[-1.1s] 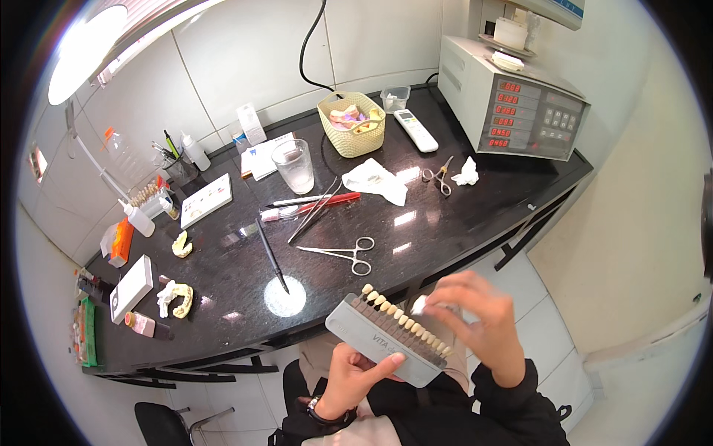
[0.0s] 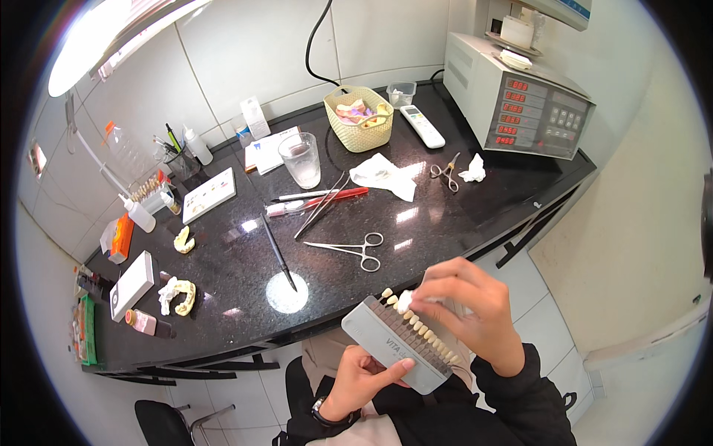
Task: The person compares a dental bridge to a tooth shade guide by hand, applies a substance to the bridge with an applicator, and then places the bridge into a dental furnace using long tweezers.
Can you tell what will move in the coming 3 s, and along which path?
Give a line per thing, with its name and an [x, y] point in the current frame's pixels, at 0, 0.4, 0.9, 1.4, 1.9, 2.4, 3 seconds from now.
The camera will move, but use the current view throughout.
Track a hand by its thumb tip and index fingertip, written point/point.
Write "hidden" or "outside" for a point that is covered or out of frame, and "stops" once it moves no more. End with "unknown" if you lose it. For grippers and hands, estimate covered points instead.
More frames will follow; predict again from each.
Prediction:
gray VITA tooth shade guide: [399, 341] [401, 345] [397, 346] [404, 344] [396, 342] [385, 336] [381, 338]
small white dental bridge on its model: [408, 301] [406, 288] [391, 323] [395, 302] [396, 311] [405, 294] [408, 303]
left hand: [409, 362]/[408, 349] [411, 366]/[411, 353] [410, 365]/[411, 353] [410, 365]/[411, 350] [405, 363]/[406, 348] [397, 357]/[396, 341] [396, 357]/[394, 339]
right hand: [416, 309]/[419, 297] [413, 298]/[416, 286] [405, 323]/[406, 310] [409, 300]/[414, 288] [410, 309]/[413, 297] [416, 303]/[422, 292] [398, 314]/[393, 298]

